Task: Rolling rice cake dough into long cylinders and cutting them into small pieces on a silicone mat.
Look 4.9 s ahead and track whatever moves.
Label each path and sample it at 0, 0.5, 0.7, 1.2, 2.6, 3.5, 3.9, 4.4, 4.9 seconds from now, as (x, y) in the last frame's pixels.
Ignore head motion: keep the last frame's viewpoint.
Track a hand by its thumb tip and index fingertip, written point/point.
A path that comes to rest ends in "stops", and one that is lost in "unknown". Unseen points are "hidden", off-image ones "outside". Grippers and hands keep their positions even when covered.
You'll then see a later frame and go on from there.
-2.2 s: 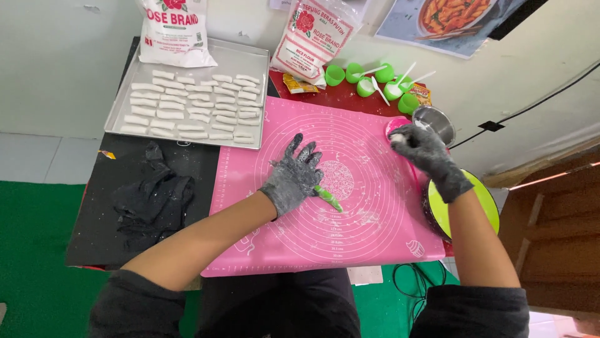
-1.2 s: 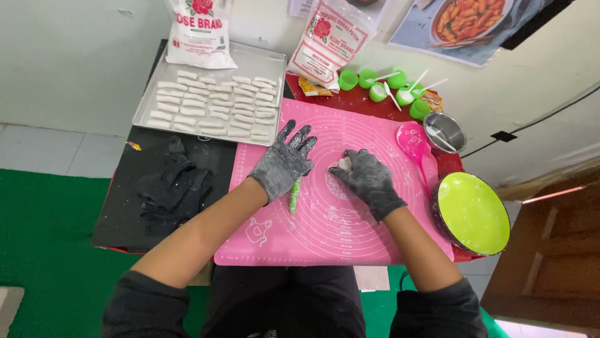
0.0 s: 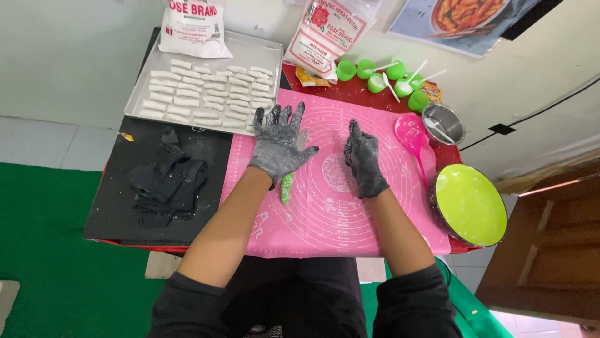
knife with green patterned handle: (289, 175) (289, 175) (292, 171) (286, 156) (248, 166) (244, 166) (244, 167) (229, 174) (233, 172)
larger piece of white dough: (354, 144) (351, 146) (350, 146) (354, 136) (344, 151) (353, 134) (346, 155) (348, 159) hidden
left hand: (318, 150)/(301, 105) (309, 169)/(302, 129) (303, 167)/(299, 140) (289, 156)/(290, 145) (312, 142)/(314, 135) (299, 152)/(297, 129) (288, 149)/(290, 135) (274, 147)/(276, 140) (294, 139)/(292, 124)
right hand: (352, 122)/(345, 145) (361, 122)/(353, 139) (353, 129)/(346, 134) (355, 133)/(354, 120) (348, 140)/(342, 127) (351, 135)/(352, 126) (351, 132)/(349, 124) (350, 124)/(348, 110) (319, 136)/(318, 113)

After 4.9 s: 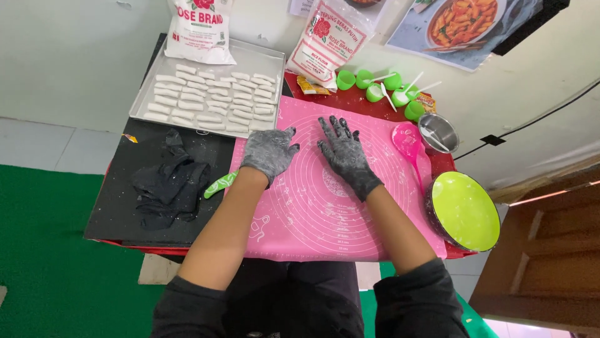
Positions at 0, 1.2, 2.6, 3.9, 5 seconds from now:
knife with green patterned handle: (234, 177) (245, 172) (245, 172) (323, 191) (356, 207)
left hand: (295, 145)/(292, 131) (295, 160)/(306, 148) (339, 144)/(331, 129) (313, 130)/(311, 119) (309, 142)/(306, 136)
right hand: (319, 143)/(319, 121) (308, 156)/(307, 130) (351, 174)/(350, 160) (325, 206)/(325, 178) (355, 223)/(361, 202)

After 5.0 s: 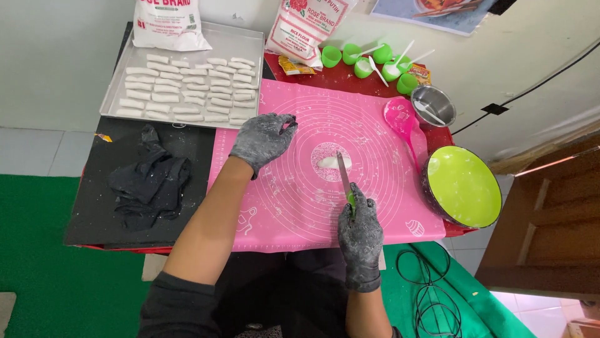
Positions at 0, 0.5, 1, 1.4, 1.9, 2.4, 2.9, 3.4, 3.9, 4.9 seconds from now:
knife with green patterned handle: (349, 191) (347, 191) (344, 191) (343, 192) (351, 188) (400, 178) stops
larger piece of white dough: (334, 162) (334, 162) (334, 162) (333, 163) (329, 163) (325, 139) (310, 135) (309, 138) (312, 132) hidden
small piece of white dough: hidden hidden hidden (345, 163) (349, 160) (360, 154) (360, 154) (360, 151) (368, 146) (387, 135)
left hand: (294, 127)/(291, 121) (294, 127)/(292, 121) (309, 140)/(311, 133) (328, 173)/(331, 157) (334, 171)/(328, 157) (331, 147)/(331, 138) (313, 115)/(320, 123) (311, 121)/(315, 127) (302, 105)/(319, 118) (277, 101)/(279, 102)
right hand: (348, 207)/(353, 185) (346, 208)/(350, 187) (342, 209)/(347, 185) (343, 210)/(347, 188) (350, 205)/(354, 181) (396, 189)/(403, 168) (386, 186)/(397, 169) (352, 152)/(358, 141) (362, 126)/(374, 113) (349, 109)/(347, 136)

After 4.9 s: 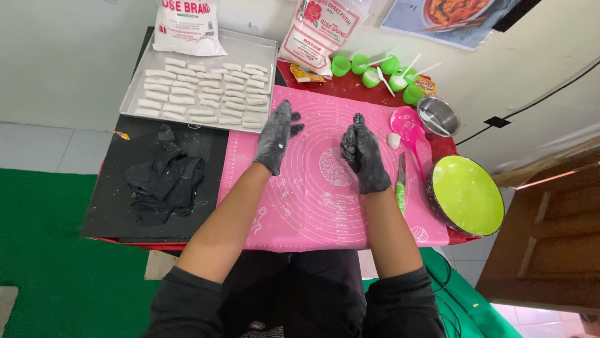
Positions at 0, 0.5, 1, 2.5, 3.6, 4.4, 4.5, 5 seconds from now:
left hand: (288, 104)/(289, 105) (277, 98)/(285, 101) (280, 98)/(281, 98) (288, 104)/(280, 98) (290, 107)/(280, 98) (285, 98)/(278, 93) stops
right hand: (357, 114)/(354, 140) (327, 126)/(323, 132) (332, 104)/(321, 107) (305, 112)/(307, 92) (305, 161)/(311, 132) (300, 138)/(302, 111) (300, 151)/(302, 119) (297, 144)/(301, 114)

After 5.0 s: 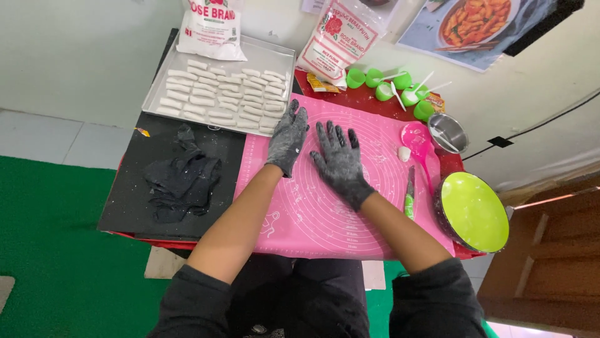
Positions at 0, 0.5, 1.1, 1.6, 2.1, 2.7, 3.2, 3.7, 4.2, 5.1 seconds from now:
larger piece of white dough: hidden hidden hidden (339, 175) hidden hidden hidden (333, 149) (339, 152) hidden
right hand: (310, 154)/(316, 124) (310, 114)/(316, 93) (309, 175)/(307, 144) (342, 160)/(342, 131) (311, 132)/(312, 106) (312, 152)/(308, 128) (310, 163)/(312, 132) (320, 111)/(321, 92) (339, 114)/(337, 96) (316, 107)/(320, 87)

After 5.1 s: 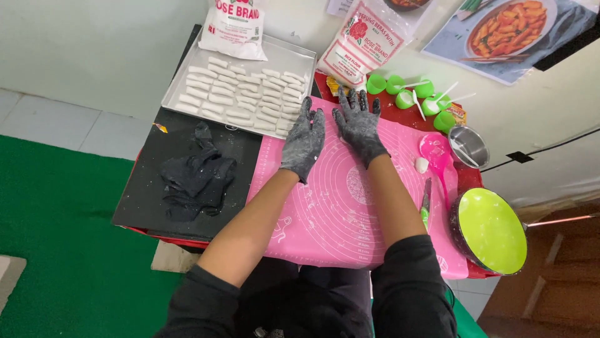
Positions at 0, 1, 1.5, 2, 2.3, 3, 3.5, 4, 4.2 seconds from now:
larger piece of white dough: hidden (352, 178) (351, 167) (350, 156) (349, 152) (346, 143) hidden hidden hidden
right hand: (332, 113)/(338, 92) (359, 166)/(361, 134) (323, 139)/(326, 112) (336, 135)/(333, 104) (340, 149)/(340, 124) (341, 140)/(340, 118) (342, 191)/(332, 167) (341, 167)/(341, 138) (320, 155)/(322, 129)

